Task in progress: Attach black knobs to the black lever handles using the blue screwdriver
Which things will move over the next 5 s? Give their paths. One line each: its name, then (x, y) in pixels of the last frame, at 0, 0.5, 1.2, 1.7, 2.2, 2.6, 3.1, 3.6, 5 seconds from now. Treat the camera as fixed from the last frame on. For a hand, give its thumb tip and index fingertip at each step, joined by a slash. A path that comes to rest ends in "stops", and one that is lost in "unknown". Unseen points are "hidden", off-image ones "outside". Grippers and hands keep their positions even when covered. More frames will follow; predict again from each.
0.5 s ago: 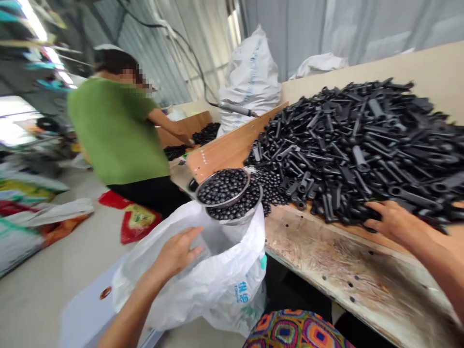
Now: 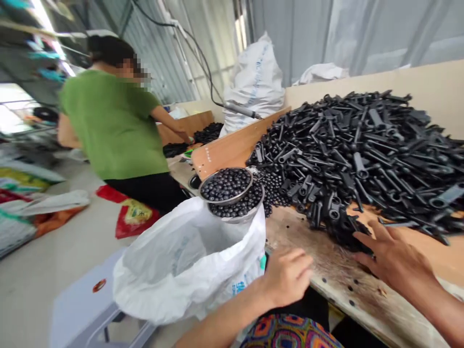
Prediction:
black lever handle: hidden hidden hidden hidden hidden (349, 244) (321, 271) (360, 284) (333, 255)
right hand: (358, 247)/(354, 238) (251, 220)/(234, 216) (279, 181)/(273, 179) (401, 252)/(389, 251) (393, 282)/(384, 271) (439, 295)/(420, 275) (393, 313)/(380, 300) (401, 257)/(394, 250) (398, 250)/(400, 246)

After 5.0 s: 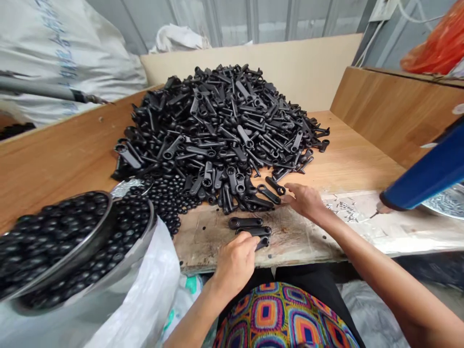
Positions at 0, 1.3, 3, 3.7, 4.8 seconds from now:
black lever handle: (261, 243) (270, 234) (244, 235) stops
black lever handle: hidden hidden (259, 199) hidden (283, 210)
left hand: (252, 245)/(261, 244) (269, 251)/(271, 242) unknown
right hand: (284, 196)/(285, 191) (276, 207)/(276, 208) (270, 201)/(264, 204) (279, 183)/(272, 182) (268, 194)/(269, 195)

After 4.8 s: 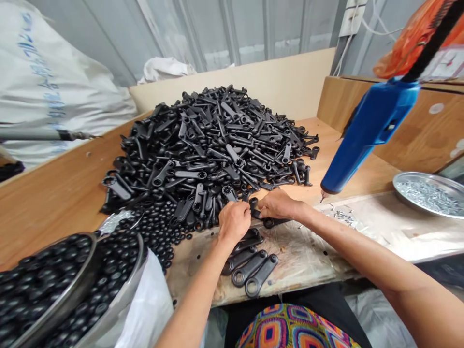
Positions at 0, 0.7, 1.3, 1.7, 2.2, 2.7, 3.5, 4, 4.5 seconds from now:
black lever handle: hidden hidden (266, 210) (278, 222) stops
black lever handle: hidden hidden hidden (277, 198) (277, 213) (269, 215) stops
black lever handle: hidden hidden hidden (275, 187) (274, 202) (270, 207) stops
left hand: (246, 210)/(250, 212) (271, 187)/(274, 186) (272, 191)/(273, 192) (268, 198)/(272, 202) (277, 215)/(276, 218) (239, 232)/(247, 226) (234, 295)/(241, 275) unknown

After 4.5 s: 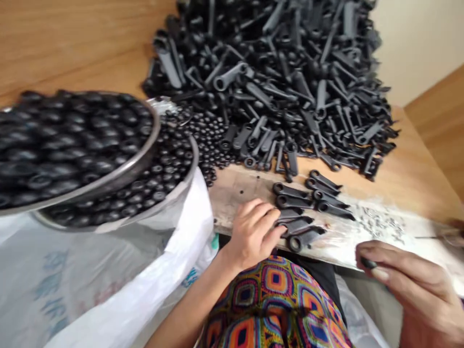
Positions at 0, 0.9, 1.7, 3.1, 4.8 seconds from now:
black lever handle: (306, 238) (327, 246) (336, 248) (319, 238) hidden
small black knob: (368, 262) (388, 287) (353, 250) (320, 242) hidden
left hand: (283, 231)/(283, 218) (324, 254)/(327, 261) (338, 253)/(347, 226) (315, 250)/(326, 223) (271, 216)/(265, 211)
right hand: (377, 274)/(369, 264) (410, 302)/(398, 284) (370, 259)/(361, 246) (334, 253)/(318, 243) (288, 202)/(281, 191)

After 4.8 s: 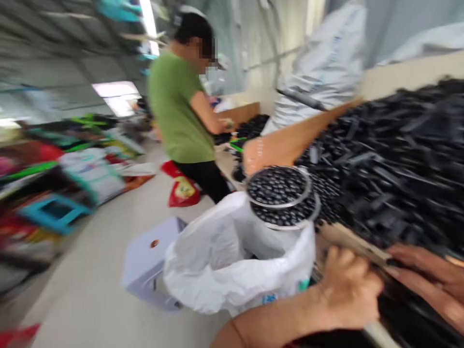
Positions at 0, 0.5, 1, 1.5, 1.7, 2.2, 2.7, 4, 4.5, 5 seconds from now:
black lever handle: hidden outside outside outside outside outside outside (347, 264) (340, 261) (340, 261)
black lever handle: (403, 313) (403, 313) (403, 313) (403, 313) (403, 313) (403, 313) (403, 313) (408, 318) (374, 321) (334, 320)
small black knob: (392, 262) outside outside outside outside outside outside (368, 273) stops
left hand: (382, 292)/(373, 285) outside outside outside outside outside outside (365, 290)/(373, 293) (336, 288)/outside outside

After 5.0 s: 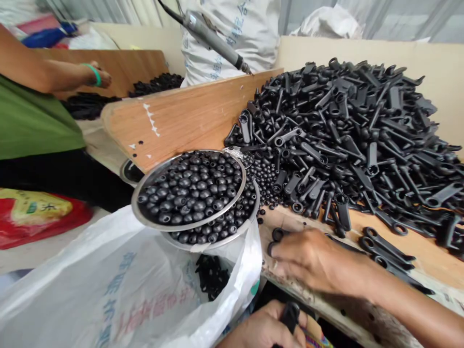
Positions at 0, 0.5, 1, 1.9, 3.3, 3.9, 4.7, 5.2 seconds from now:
black lever handle: (289, 317) (294, 324) (331, 306) outside (297, 258) (287, 260) stops
black lever handle: (348, 261) (348, 261) (348, 261) (348, 261) (343, 261) (356, 336) (291, 316) (293, 319)
small black knob: hidden hidden (388, 306) outside (309, 258) stops
left hand: outside/(307, 338) outside/(309, 339) (351, 321)/(353, 298) outside/(411, 323) (296, 267)/(301, 267) (312, 313)/outside (298, 346)/(306, 333) outside/(320, 340)
right hand: (280, 268)/(286, 273) (269, 222)/(265, 224) (417, 325)/(387, 305) outside (386, 278)/(374, 273) outside/(403, 347) (261, 212)/(262, 213) (303, 230)/(292, 234)

